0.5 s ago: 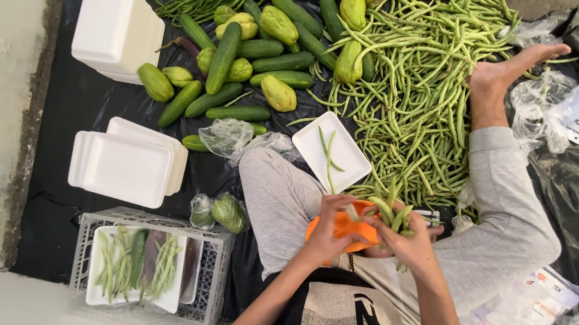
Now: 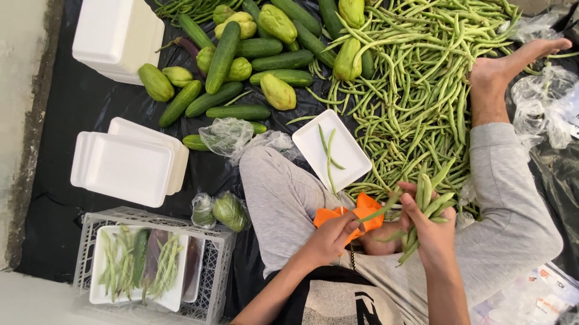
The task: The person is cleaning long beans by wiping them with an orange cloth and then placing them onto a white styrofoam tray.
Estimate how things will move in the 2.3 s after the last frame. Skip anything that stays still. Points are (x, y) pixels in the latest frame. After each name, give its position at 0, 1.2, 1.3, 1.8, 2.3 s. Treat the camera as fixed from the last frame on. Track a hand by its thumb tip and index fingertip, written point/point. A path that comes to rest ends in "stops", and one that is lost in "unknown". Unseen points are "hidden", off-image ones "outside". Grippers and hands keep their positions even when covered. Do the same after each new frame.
orange cloth: (351, 218) (361, 221) (361, 221) (347, 196) (340, 205)
bunch of long green beans: (419, 212) (398, 229) (403, 225) (397, 214) (381, 197)
left hand: (353, 222)/(358, 231) (353, 247)/(349, 224) (345, 235)/(349, 214) (342, 208)/(357, 215) (359, 215)/(358, 226)
right hand: (405, 197)/(402, 185) (414, 195)/(403, 198) (420, 195)/(407, 196) (401, 191)/(390, 184) (370, 192)/(375, 182)

